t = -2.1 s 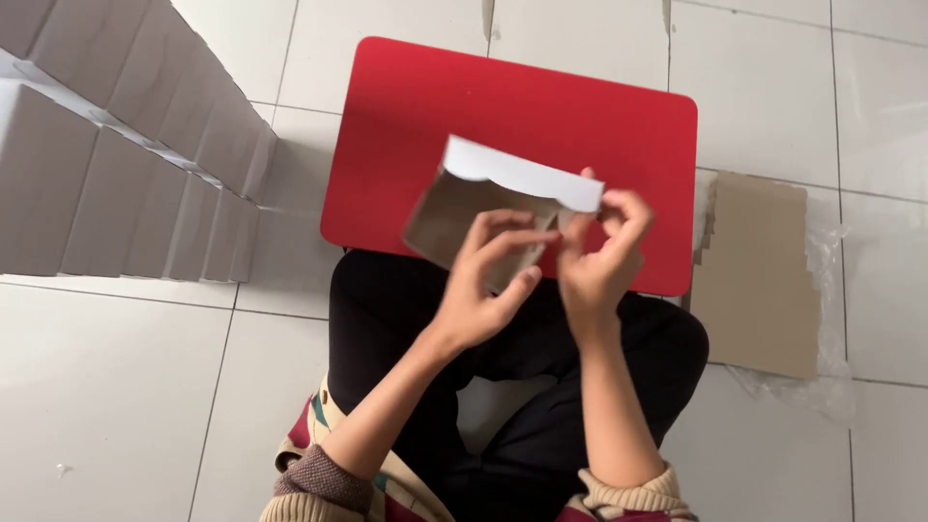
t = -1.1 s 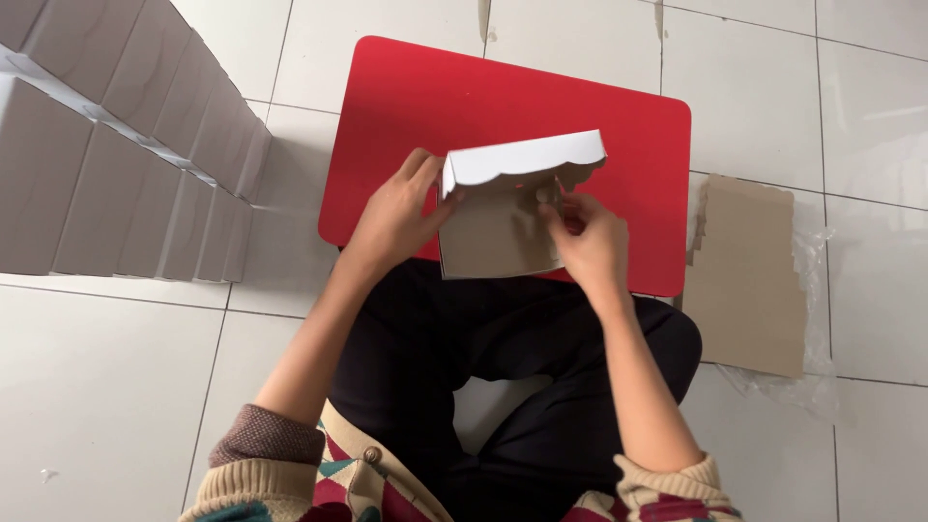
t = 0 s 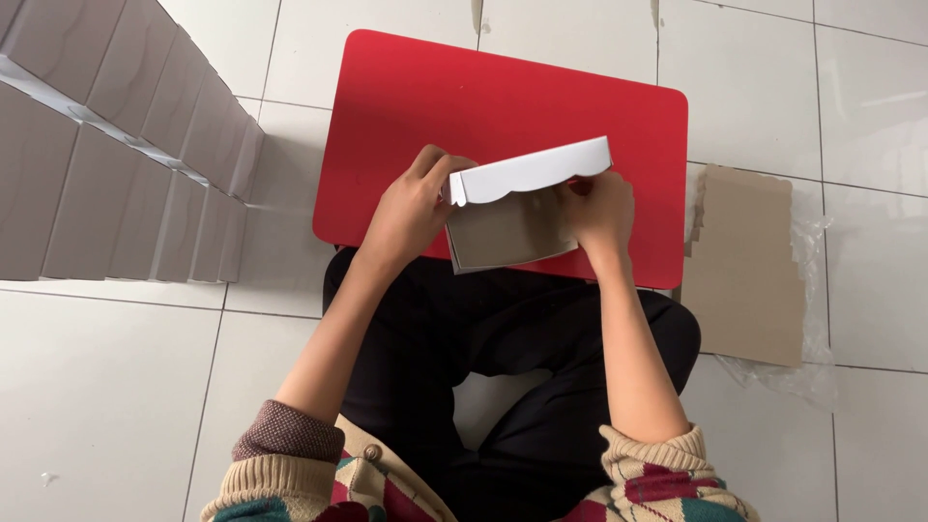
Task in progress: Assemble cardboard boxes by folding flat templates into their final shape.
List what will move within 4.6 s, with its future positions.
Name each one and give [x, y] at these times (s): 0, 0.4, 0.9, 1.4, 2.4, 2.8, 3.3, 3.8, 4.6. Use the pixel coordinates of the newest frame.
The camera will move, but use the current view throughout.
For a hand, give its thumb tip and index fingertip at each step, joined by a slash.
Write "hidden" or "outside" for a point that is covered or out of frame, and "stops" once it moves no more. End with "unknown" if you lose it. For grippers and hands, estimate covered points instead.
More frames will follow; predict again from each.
white cardboard box with scalloped lid: [519, 203] [517, 207] [510, 212] [505, 230] [527, 190] [525, 190] [523, 191] [519, 185] [511, 178]
left hand: [451, 201]/[470, 166] [445, 206]/[464, 160] [431, 189]/[447, 168] [433, 201]/[451, 195] [483, 237]/[488, 181] [485, 234]/[473, 166] [484, 240]/[476, 190] [514, 240]/[540, 191] [509, 234]/[535, 193]
right hand: [563, 181]/[566, 203] [569, 188]/[579, 211] [575, 201]/[563, 175] [575, 236]/[547, 185] [555, 245]/[585, 198] [554, 246]/[582, 197] [556, 245]/[594, 192] [556, 243]/[561, 240] [557, 237]/[572, 222]

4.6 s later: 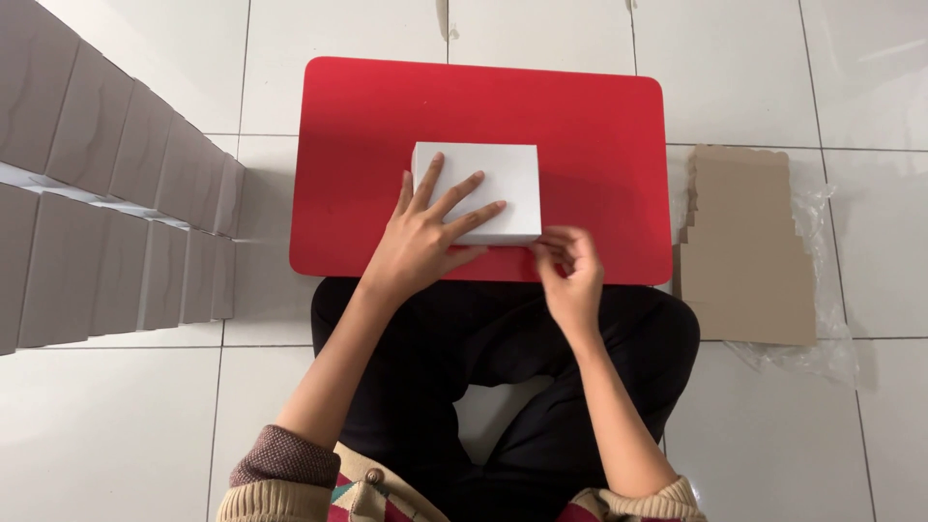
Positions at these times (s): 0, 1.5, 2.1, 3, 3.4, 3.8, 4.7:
white cardboard box with scalloped lid: [477, 193] [456, 131] [593, 17] hidden hidden hidden hidden
left hand: [483, 249]/[502, 206] [361, 246]/[215, 114] [548, 89]/outside [567, 259]/[580, 194] [510, 229]/[515, 195] [605, 238]/[620, 209] [685, 332]/[723, 291]
right hand: [533, 246]/[546, 229] [586, 148]/[600, 4] [697, 6]/outside [577, 221]/[592, 191] [561, 213]/[568, 184] [704, 216]/[728, 197] [691, 345]/[737, 291]

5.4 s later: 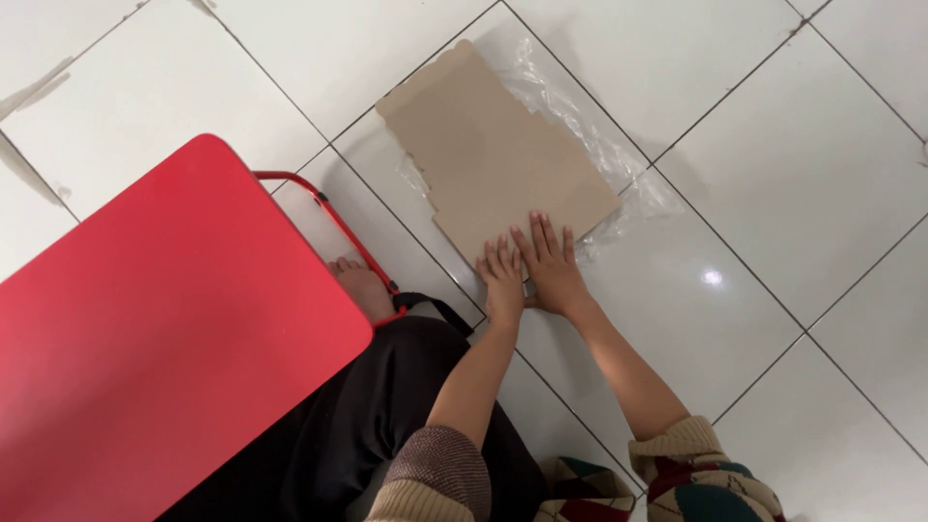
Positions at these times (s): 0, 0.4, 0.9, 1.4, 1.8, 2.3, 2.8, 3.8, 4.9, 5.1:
flat brown-and-white cardboard box template: [494, 160] [494, 160] [504, 148] [500, 125] [485, 130] [498, 111] [400, 20] [228, 246] [201, 274] [206, 269]
left hand: [516, 282]/[516, 249] [512, 280]/[518, 252] [515, 277]/[518, 238] [504, 317]/[487, 261] [501, 307]/[505, 248] [511, 324]/[515, 277] [497, 314]/[466, 279] [192, 505]/[144, 486] outside [165, 509]/[119, 499]
right hand: [522, 306]/[513, 228] [521, 297]/[512, 227] [536, 263]/[510, 237] [527, 209]/[527, 198] [518, 225]/[528, 216] [552, 130]/[554, 121] [394, 243]/[371, 241] [265, 439]/[211, 424] [249, 422]/[250, 364] [245, 436]/[218, 423]

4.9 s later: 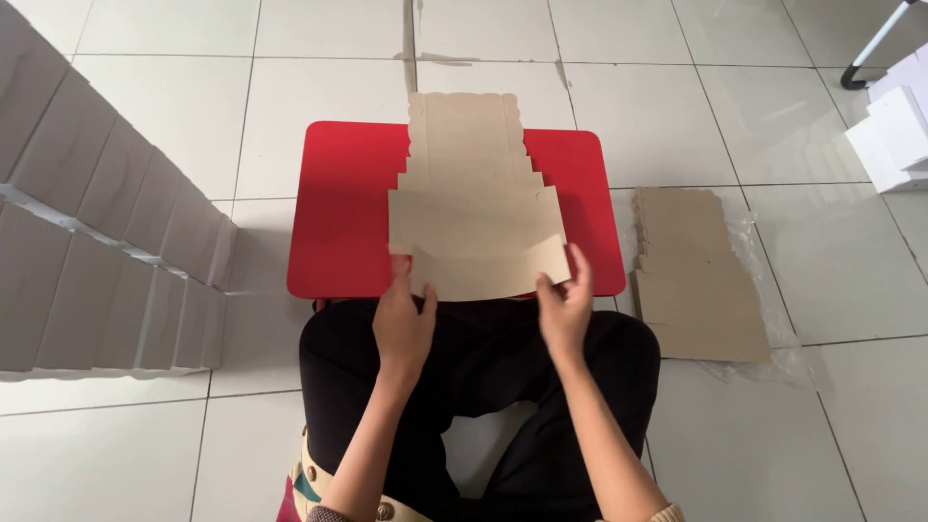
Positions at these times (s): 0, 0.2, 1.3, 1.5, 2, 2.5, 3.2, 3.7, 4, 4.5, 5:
left hand: [427, 288]/[406, 262] [446, 290]/[450, 259] [449, 292]/[426, 222] [408, 309]/[409, 237] [438, 305]/[445, 288] [443, 245]/[446, 219] [488, 257]/[475, 221] [452, 287]/[424, 239] [426, 284]/[416, 246] [410, 260]/[384, 240] [424, 255]/[384, 226]
right hand: [540, 276]/[572, 244] [520, 285]/[519, 265] [553, 269]/[549, 240] [575, 285]/[572, 245] [536, 298]/[530, 287] [521, 246]/[535, 224] [494, 252]/[488, 227] [507, 261]/[531, 226] [544, 275]/[556, 249] [558, 268]/[578, 247] [516, 253]/[552, 234]

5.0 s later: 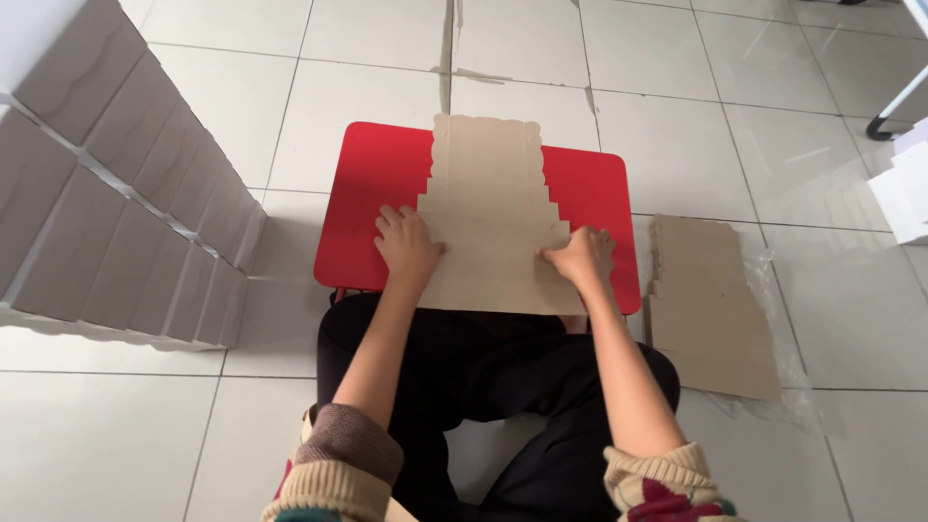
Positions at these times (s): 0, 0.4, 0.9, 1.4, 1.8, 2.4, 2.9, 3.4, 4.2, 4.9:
flat brown-and-white cardboard box template: [493, 220] [493, 212] [494, 204] [489, 206] [491, 208] [493, 211] [492, 253] [483, 248] [489, 218] [494, 223]
left hand: [444, 251]/[408, 220] [451, 240]/[398, 216] [489, 231]/[478, 202] [482, 244]/[495, 227] [495, 246]/[489, 211] [460, 242]/[450, 173] [393, 331]/[438, 292] [419, 295]/[429, 274] [489, 259]/[475, 225] [458, 261]/[446, 224]
right hand: [535, 256]/[572, 242] [549, 247]/[579, 217] [520, 244]/[536, 207] [507, 259]/[506, 229] [489, 281]/[503, 226] [567, 257]/[553, 224] [560, 379]/[553, 307] [577, 297]/[569, 297] [531, 243]/[562, 217] [533, 279]/[547, 242]

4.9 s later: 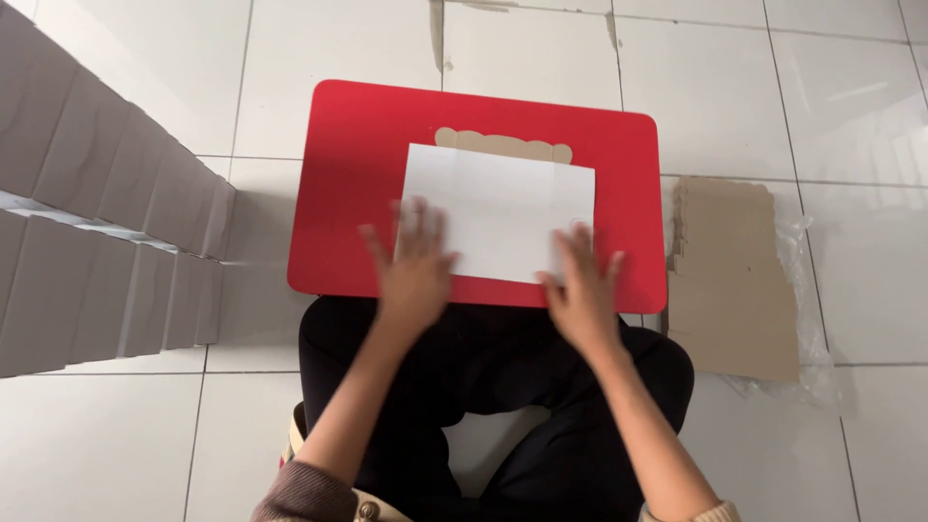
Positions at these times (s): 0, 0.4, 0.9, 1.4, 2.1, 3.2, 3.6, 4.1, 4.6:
flat brown-and-white cardboard box template: [496, 209] [497, 220] [490, 217] [482, 253] [492, 239] [498, 228] [498, 229] [506, 232] [516, 250]
left hand: [454, 255]/[439, 211] [438, 262]/[431, 223] [394, 271]/[360, 212] [353, 269]/[385, 245] [437, 222]/[408, 200] [484, 232]/[476, 203] [417, 215]/[438, 171] [506, 253]/[498, 197] [480, 240]/[474, 210]
right hand: [541, 274]/[557, 231] [574, 279]/[604, 232] [593, 260]/[618, 209] [622, 257]/[620, 238] [548, 225]/[571, 208] [502, 228]/[523, 198] [575, 228]/[577, 172] [497, 167]/[529, 96] [554, 163]/[559, 159]

